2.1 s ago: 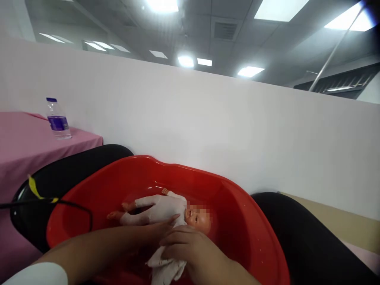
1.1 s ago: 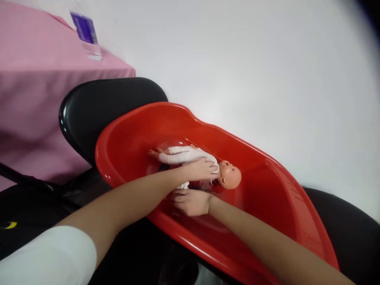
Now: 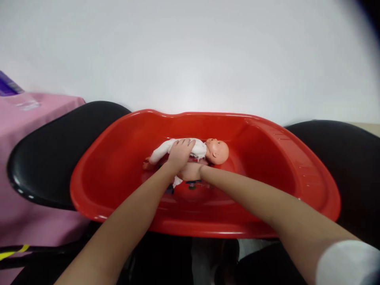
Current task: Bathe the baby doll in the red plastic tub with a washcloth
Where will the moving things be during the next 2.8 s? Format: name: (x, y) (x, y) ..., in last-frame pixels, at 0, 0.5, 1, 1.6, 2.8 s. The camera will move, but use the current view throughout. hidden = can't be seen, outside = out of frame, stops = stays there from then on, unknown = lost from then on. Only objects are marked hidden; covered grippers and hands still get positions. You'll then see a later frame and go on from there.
white washcloth: hidden (202, 166) (189, 163) hidden (187, 167)

